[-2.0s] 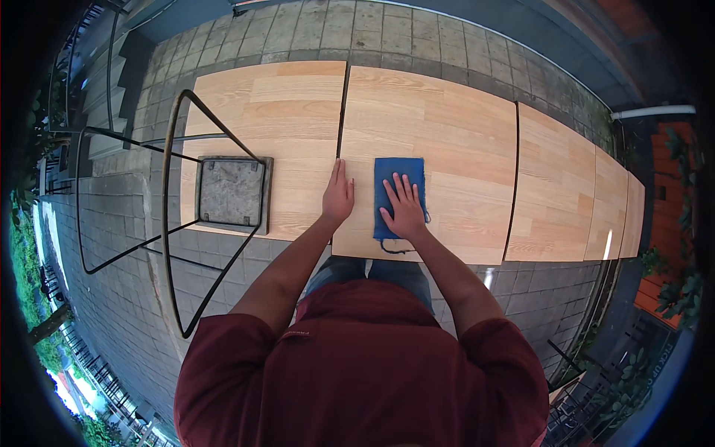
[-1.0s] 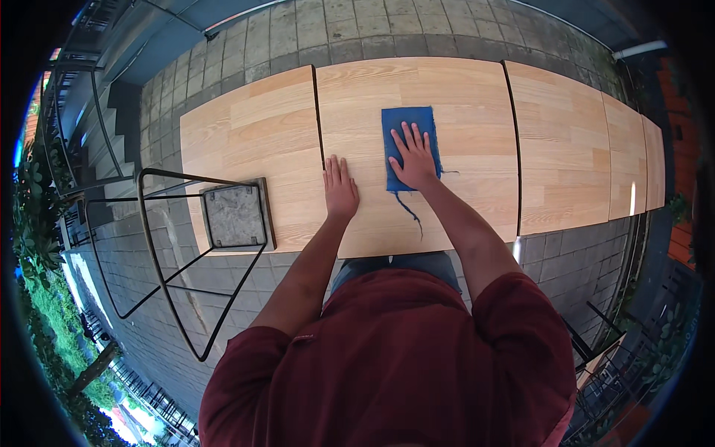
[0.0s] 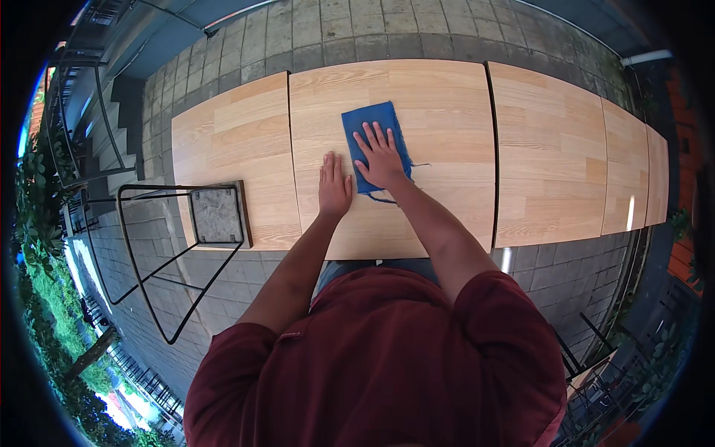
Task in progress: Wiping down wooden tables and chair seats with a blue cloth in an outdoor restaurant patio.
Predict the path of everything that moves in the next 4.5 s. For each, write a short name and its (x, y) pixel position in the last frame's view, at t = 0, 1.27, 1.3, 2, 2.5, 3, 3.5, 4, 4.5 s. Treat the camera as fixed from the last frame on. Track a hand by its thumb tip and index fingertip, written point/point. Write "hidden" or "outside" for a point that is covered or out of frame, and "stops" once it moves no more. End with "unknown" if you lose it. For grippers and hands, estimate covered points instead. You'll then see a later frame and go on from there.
blue cloth: (377, 146) (443, 155) (441, 149) (458, 154) (430, 160) (473, 98) (470, 123) (413, 100) (445, 95)
left hand: (348, 176)/(338, 154) (375, 166)/(368, 143) (375, 166)/(368, 143) (390, 163)/(384, 137) (385, 149)/(381, 124) (373, 153)/(369, 130) (355, 144)/(349, 122) (336, 149)/(328, 129) (318, 149)/(307, 131)
right hand: (358, 161)/(356, 133) (419, 166)/(422, 139) (418, 159)/(422, 132) (440, 157)/(444, 130) (413, 172)/(414, 144) (451, 97)/(459, 75) (449, 124)/(454, 99) (393, 105)/(396, 79) (422, 96)/(429, 73)

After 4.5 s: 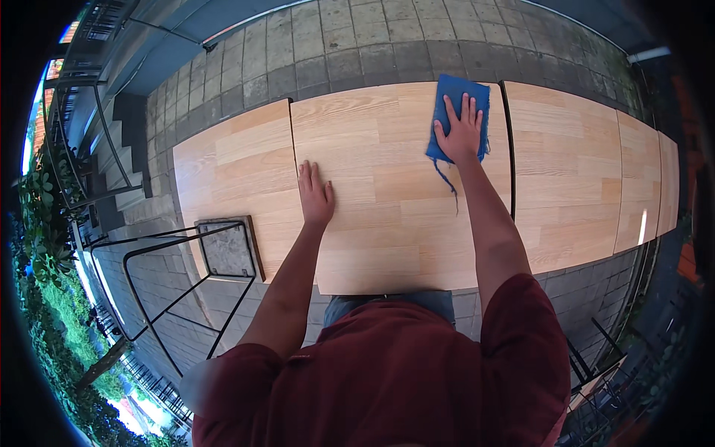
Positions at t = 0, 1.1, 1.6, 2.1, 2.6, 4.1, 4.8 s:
blue cloth: (459, 118) (381, 128) (395, 116) (367, 159) (337, 116) (416, 123) (350, 140)
left hand: (327, 181)/(314, 162) (321, 184)/(307, 166) (322, 184)/(308, 164) (324, 184)/(307, 166) (326, 182)/(308, 164) (318, 184)/(302, 165) (315, 183)/(300, 165)
right hand: (435, 120)/(442, 94) (360, 133)/(364, 105) (372, 122)/(380, 96) (352, 168)/(347, 142) (319, 118)/(321, 93) (399, 125)/(401, 100) (332, 149)/(330, 125)

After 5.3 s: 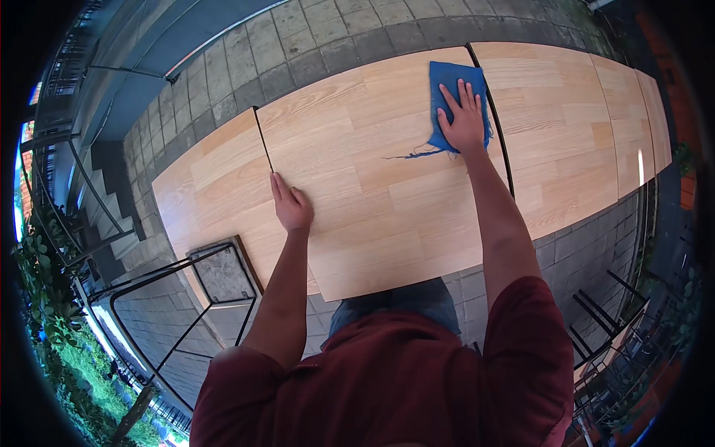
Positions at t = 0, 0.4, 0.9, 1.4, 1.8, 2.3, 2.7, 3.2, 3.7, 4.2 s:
blue cloth: (395, 126) (450, 123) (324, 155) (379, 142) (475, 126) (403, 147) (315, 176) (416, 152) (490, 153) (369, 175)

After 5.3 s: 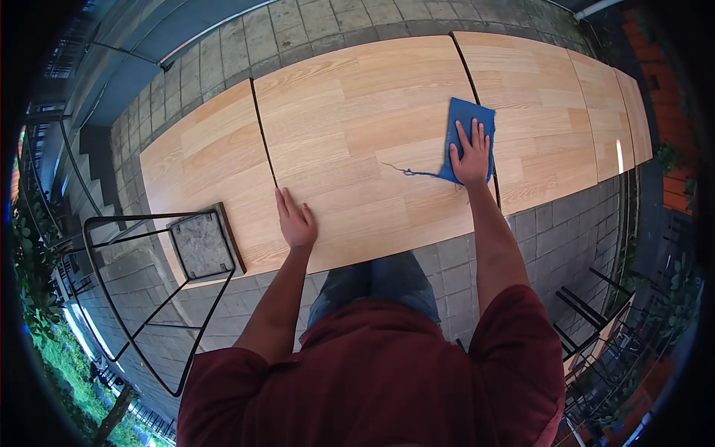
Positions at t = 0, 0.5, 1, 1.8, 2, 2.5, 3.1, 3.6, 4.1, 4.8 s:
blue cloth: (468, 141) (392, 153) (317, 184) (477, 166) (463, 169) (329, 192) (410, 181) (480, 203) (340, 250) (307, 295)
left hand: (302, 204)/(283, 187) (301, 204)/(285, 187) (297, 204)/(282, 186) (303, 228)/(283, 215) (303, 228)/(283, 214) (303, 231)/(286, 215) (303, 230)/(289, 215) (300, 227)/(287, 212) (306, 261)/(296, 249) (293, 293)/(293, 277)
right hand: (450, 143)/(455, 121) (378, 158)/(380, 133) (304, 197)/(295, 173) (457, 166)/(464, 143) (443, 172)/(448, 149) (315, 203)/(305, 179) (397, 185)/(389, 168) (465, 202)/(467, 184) (330, 261)/(321, 245) (311, 279)/(312, 277)

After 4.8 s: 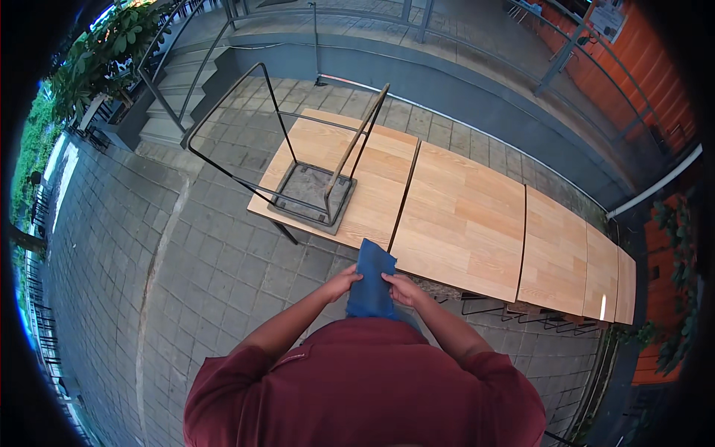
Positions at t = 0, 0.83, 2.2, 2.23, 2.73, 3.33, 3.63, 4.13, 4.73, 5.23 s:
blue cloth: (372, 282) (379, 232) stops
square-seat stool with black metal legs: (313, 193) (313, 193) (293, 199) (292, 199) (320, 163) (326, 163) (328, 168) (327, 166) (326, 183) (275, 253)
left hand: (362, 273)/(367, 264) (262, 189)/(270, 183) (194, 174)/(195, 167) (191, 185)/(191, 179) (220, 258)/(224, 259) (230, 253)/(236, 250) (254, 194)/(258, 204) (257, 204)/(257, 211) (252, 247)/(253, 254) (206, 220)/(232, 236)
right hand: (381, 273)/(375, 277) (390, 227)/(401, 217) (332, 239)/(354, 219) (331, 250)/(352, 230) (342, 306)/(346, 303) (333, 313)/(345, 305) (329, 315)/(342, 309) (367, 296)/(366, 290) (344, 201)/(348, 216) (259, 334)/(267, 339)

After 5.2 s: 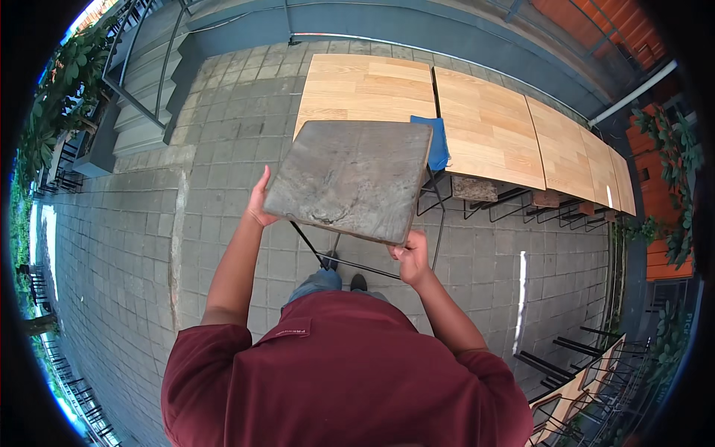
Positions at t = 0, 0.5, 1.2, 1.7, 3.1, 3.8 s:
square-seat stool with black metal legs: (352, 179) (375, 241) (349, 246) (353, 231) (358, 217) (358, 217)
left hand: (265, 168)/(298, 177) (331, 228)/(341, 230) (321, 239)/(320, 241) (332, 223)/(329, 223) (359, 182)/(361, 185) (390, 178)/(385, 179)
right hand: (394, 246)/(398, 252) (430, 228)/(412, 234) (378, 243)/(380, 248) (378, 229)/(383, 232) (402, 208)/(408, 201) (425, 170)/(430, 162)

